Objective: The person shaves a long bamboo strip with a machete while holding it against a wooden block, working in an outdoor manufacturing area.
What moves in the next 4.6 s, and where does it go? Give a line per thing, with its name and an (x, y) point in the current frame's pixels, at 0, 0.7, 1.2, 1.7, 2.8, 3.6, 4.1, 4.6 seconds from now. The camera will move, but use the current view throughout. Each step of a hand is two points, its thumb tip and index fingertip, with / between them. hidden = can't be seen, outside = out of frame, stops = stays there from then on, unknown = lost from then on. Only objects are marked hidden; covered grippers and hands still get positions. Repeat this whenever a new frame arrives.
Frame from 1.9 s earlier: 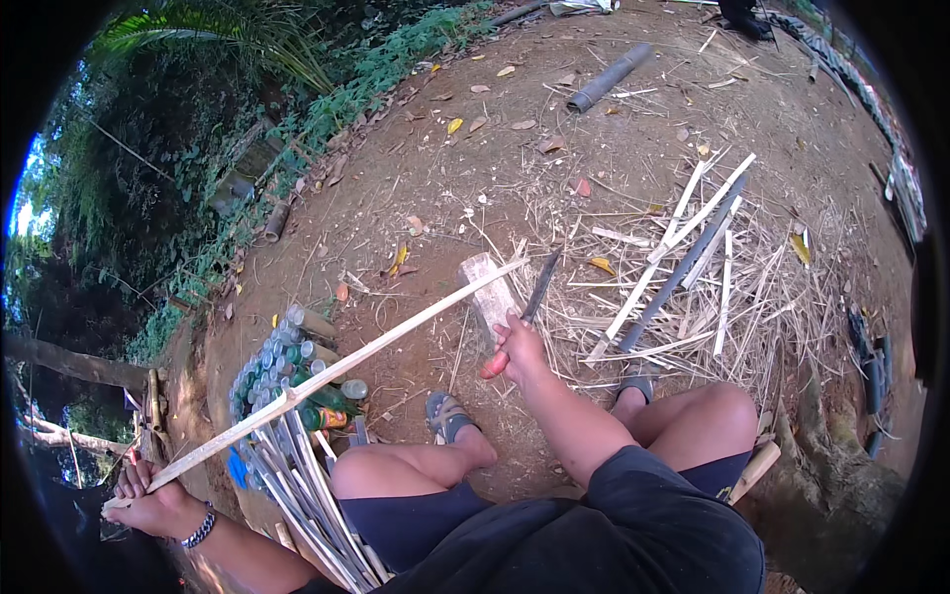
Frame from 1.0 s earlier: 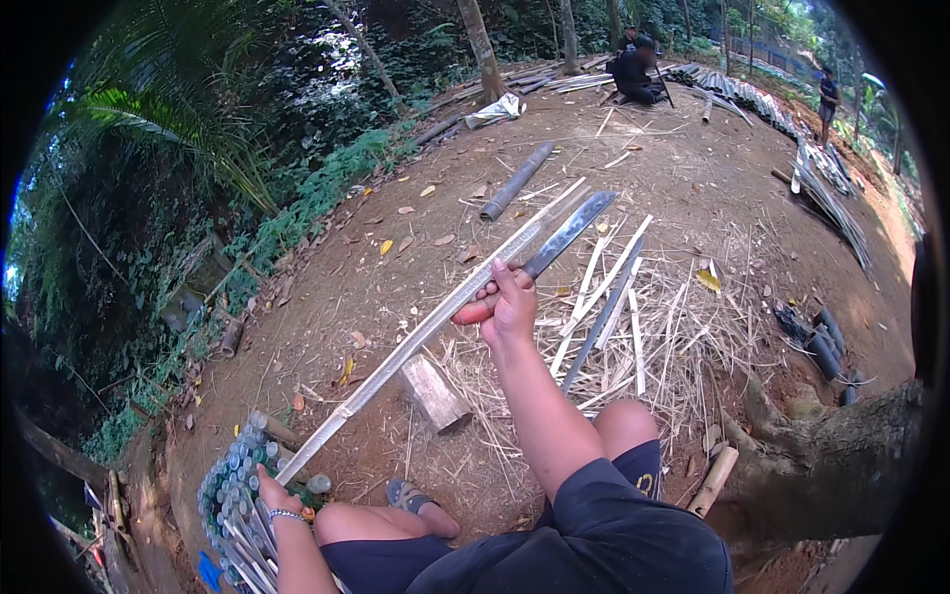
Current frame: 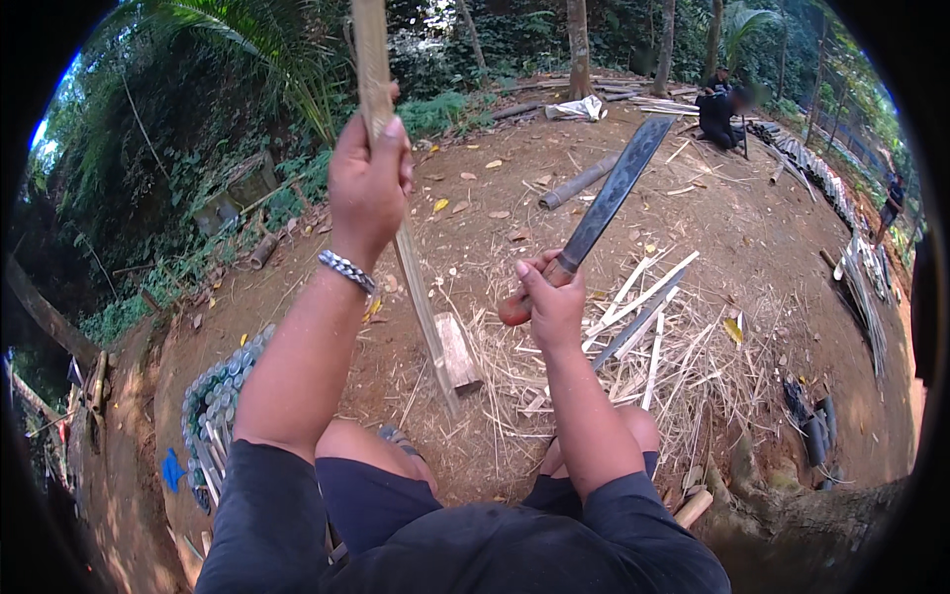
long bamboo strip: (398, 223) (298, 279) (285, 306) (286, 332) (290, 341) (328, 390) (327, 381) (330, 369)
machete with reddish handle: (588, 230) (528, 309) (448, 359) (413, 370) (364, 359) (360, 375) (406, 367) (374, 373)
left hand: (394, 120)/(402, 95) (195, 239)/(236, 207) (155, 288)/(197, 253) (144, 330)/(180, 308) (157, 358)/(193, 328) (203, 473)/(237, 428) (192, 455)/(230, 415) (178, 436)/(212, 403)
right hand: (524, 264)/(548, 258) (496, 345)/(511, 336) (448, 402)/(456, 393) (421, 384)/(409, 398) (397, 412)/(397, 382) (403, 428)/(409, 420) (441, 419)/(445, 410) (422, 413)/(424, 403)

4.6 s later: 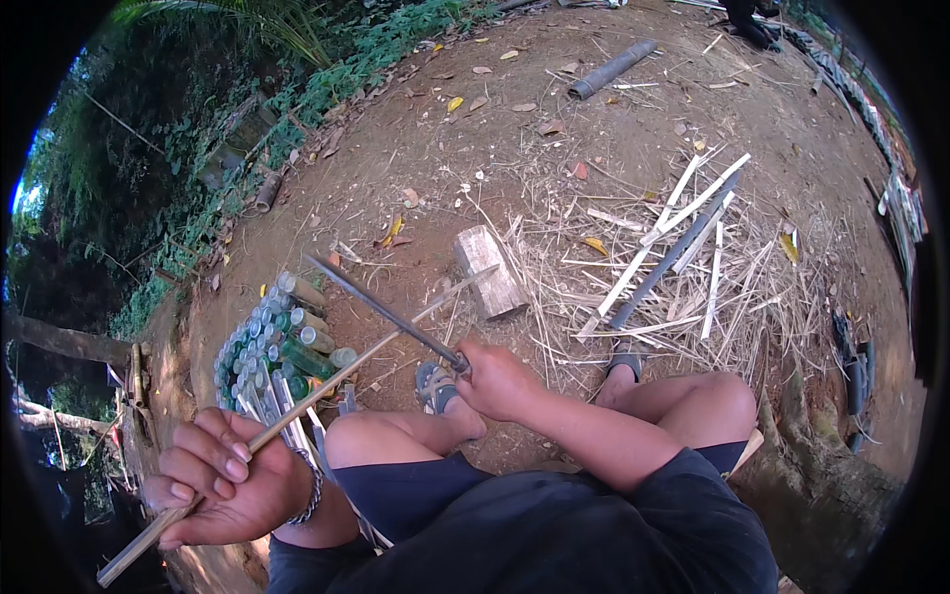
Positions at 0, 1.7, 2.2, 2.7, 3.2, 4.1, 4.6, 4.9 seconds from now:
long bamboo strip: (330, 385) (309, 386) (315, 427) (328, 390) (324, 356) (320, 397) (328, 389) (330, 386)
machete with reddish handle: (404, 325) (360, 337) (354, 364) (461, 297) (436, 304) (416, 321) (395, 320) (427, 301)
left hand: (171, 551)/(188, 495) (148, 508)/(191, 454) (183, 543)/(224, 488) (163, 524)/(210, 465) (140, 497)/(183, 445) (183, 544)/(213, 469) (186, 556)/(216, 475) (189, 557)/(216, 480)
right hand: (469, 368)/(470, 353) (429, 398)/(433, 380) (445, 398)/(448, 387) (478, 354)/(483, 342) (468, 359)/(473, 347) (466, 380)/(471, 366) (462, 363)/(462, 352) (479, 356)/(480, 346)

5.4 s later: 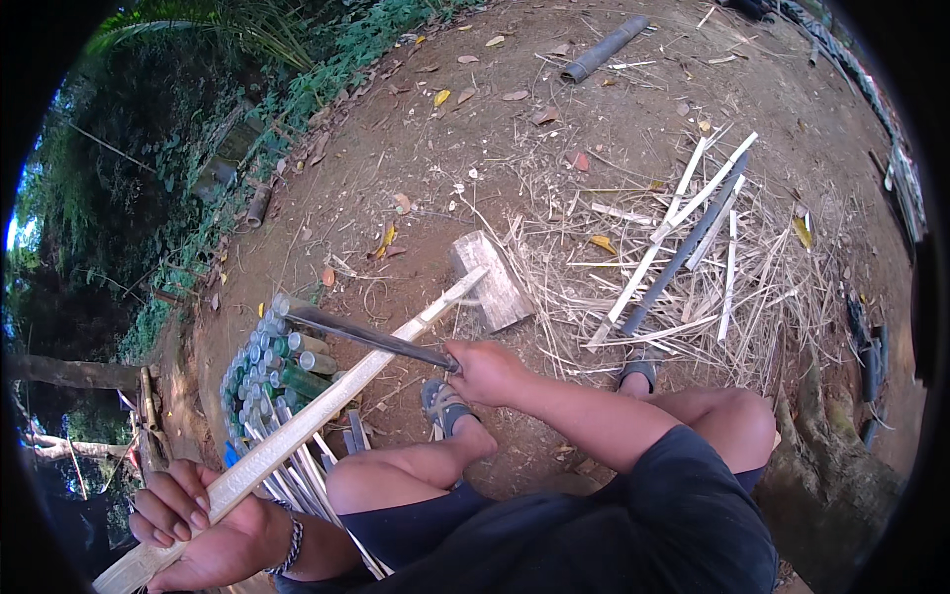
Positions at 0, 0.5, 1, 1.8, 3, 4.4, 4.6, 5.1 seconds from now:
long bamboo strip: (312, 417) (320, 365) (326, 404) (313, 390) (322, 343) (310, 439) (316, 434) (312, 455)
machete with reddish handle: (386, 342) (515, 296) (339, 379) (456, 302) (468, 289) (365, 373) (461, 309) (356, 383)
left hand: (152, 593)/(172, 539) (93, 524)/(120, 479) outside/(168, 546) (139, 582)/(156, 524) (78, 513)/(110, 466) outside/(214, 540) outside/(215, 545) outside/(230, 558)
right hand: (470, 373)/(469, 359) (528, 337)/(532, 332) (436, 400)/(440, 386) (483, 345)/(485, 336) (504, 326)/(505, 322) (437, 412)/(441, 398) (474, 366)/(480, 356) (423, 431)/(422, 409)

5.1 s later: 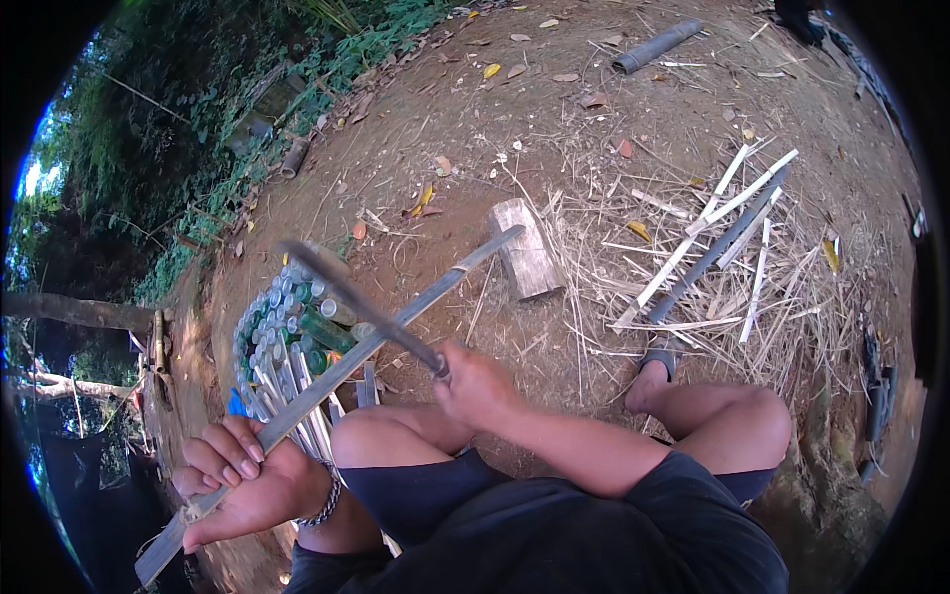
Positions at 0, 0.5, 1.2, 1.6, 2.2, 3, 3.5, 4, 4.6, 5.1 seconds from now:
long bamboo strip: (330, 380) (326, 371) (337, 370) (349, 337) (341, 309) (344, 310) (348, 295) (331, 313) (333, 328) (337, 306)
machete with reddish handle: (382, 322) (405, 307) (370, 345) (445, 281) (542, 268) (485, 246) (537, 258) (408, 275) (547, 264) (500, 245)
left hand: (190, 551)/(219, 485) (177, 527)/(211, 468) (184, 546)/(215, 480) (159, 527)/(193, 467) (123, 466)/(170, 425) (127, 456)/(163, 423) (113, 425)/(153, 402) (132, 444)/(157, 406) (150, 469)/(176, 424) (134, 425)/(165, 402)
right hand: (444, 380)/(446, 357) (461, 361)/(467, 346) (460, 363)/(463, 345) (498, 322)/(503, 312) (537, 302)/(541, 304) (512, 297)/(516, 289) (545, 296)/(549, 291) (464, 324)/(470, 310) (545, 297)/(550, 293) (528, 285)/(531, 279)

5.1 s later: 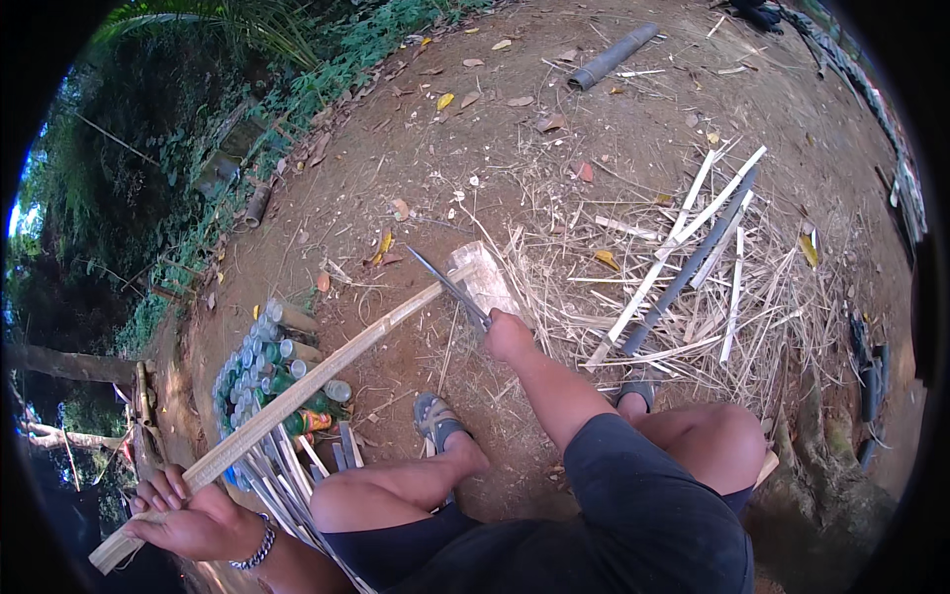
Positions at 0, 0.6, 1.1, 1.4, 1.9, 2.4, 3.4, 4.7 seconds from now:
long bamboo strip: (289, 399) (285, 402) (263, 427) (261, 434) (266, 464) (272, 477) (286, 434) (284, 415)
machete with reddish handle: (459, 296) (493, 292) (509, 308) (543, 324) (368, 385) (387, 372) (475, 310) (399, 338)
left hand: (127, 529)/(148, 508) (128, 532)/(148, 508) (144, 565)/(143, 509) (153, 555)/(144, 499) (160, 564)/(172, 528) (171, 576)/(185, 540) (141, 559)/(157, 524) (134, 548)/(153, 517)
right hand: (491, 334)/(494, 327) (513, 331)/(517, 326) (505, 340)/(507, 342) (537, 364)/(542, 362) (433, 438)/(438, 427) (443, 426)/(447, 414) (510, 357)/(511, 344) (450, 394)/(453, 382)

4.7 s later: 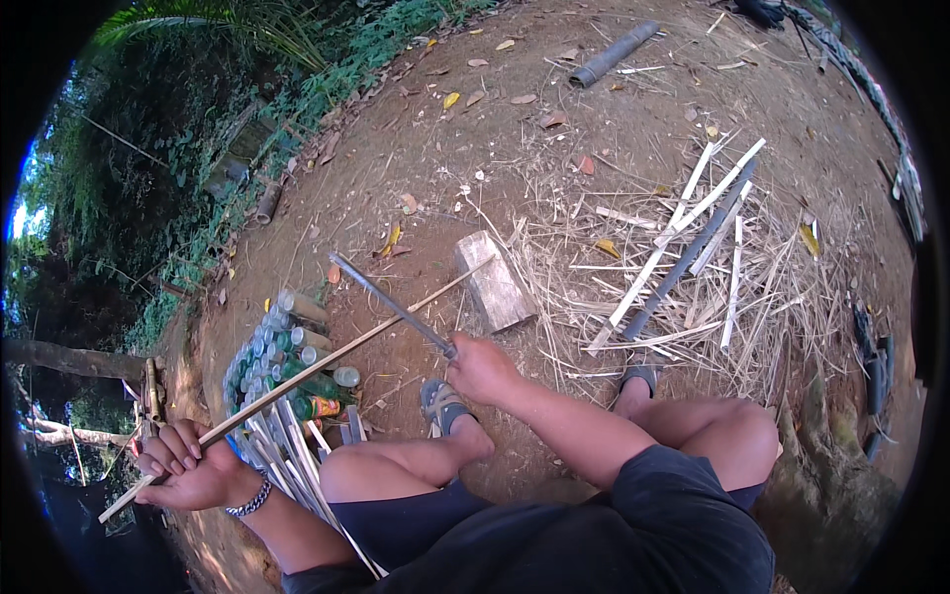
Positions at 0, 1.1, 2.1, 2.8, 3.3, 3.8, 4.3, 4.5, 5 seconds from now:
long bamboo strip: (297, 379) (311, 397) (316, 385) (311, 351) (312, 347) (301, 370) (300, 423) (297, 430) (313, 373)
machete with reddish handle: (407, 316) (305, 400) (431, 317) (439, 297) (517, 278) (461, 291) (428, 333) (359, 379) (501, 293)
left hand: (138, 502)/(162, 472) (150, 545)/(179, 509) (144, 523)/(168, 489) (108, 482)/(139, 453) (102, 468)/(136, 442) (131, 500)/(156, 453) (183, 560)/(203, 508) (179, 563)/(202, 512) (140, 514)/(173, 467)
right hand: (454, 369)/(458, 358) (407, 423)/(406, 407) (484, 358)/(484, 346) (485, 340)/(483, 332) (536, 311)/(539, 307) (491, 341)/(495, 334) (473, 376)/(474, 363) (439, 400)/(440, 386) (526, 337)/(530, 329)

